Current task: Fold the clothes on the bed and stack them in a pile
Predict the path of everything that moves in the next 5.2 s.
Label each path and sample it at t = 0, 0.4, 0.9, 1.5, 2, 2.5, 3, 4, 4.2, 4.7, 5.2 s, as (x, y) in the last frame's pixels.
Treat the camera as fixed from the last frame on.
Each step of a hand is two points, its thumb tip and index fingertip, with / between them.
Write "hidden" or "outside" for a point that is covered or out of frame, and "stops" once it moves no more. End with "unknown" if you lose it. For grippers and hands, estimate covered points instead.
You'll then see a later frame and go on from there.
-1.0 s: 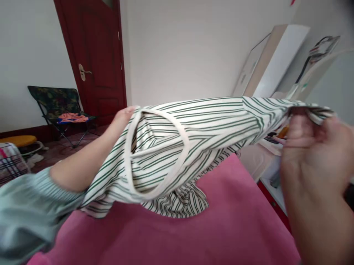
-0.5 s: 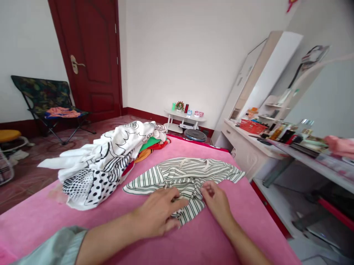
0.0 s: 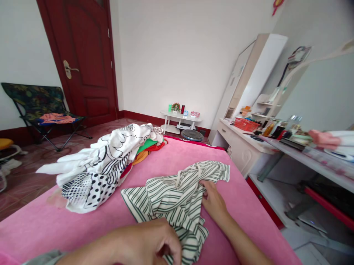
green and white striped shirt: (177, 200) (175, 202) (184, 200) (175, 257) (173, 239) (181, 196) outside (99, 256) (37, 244) (114, 165) (140, 138)
white garment with black drawings and dots: (101, 163) (101, 163) (101, 163) (101, 163) (101, 163) (101, 163) (101, 163) (101, 163) (93, 155) (133, 175) (175, 196)
left hand: outside (138, 183)/(139, 179) (148, 150)/(147, 143) outside (162, 192)/(160, 176) unknown
right hand: (204, 196)/(198, 185) (238, 177)/(241, 178) (242, 164)/(247, 165) outside (236, 221)/(239, 209) (286, 198)/(289, 198) (313, 226)/(315, 227) (136, 175)/(137, 159) (111, 160)/(107, 148) unknown

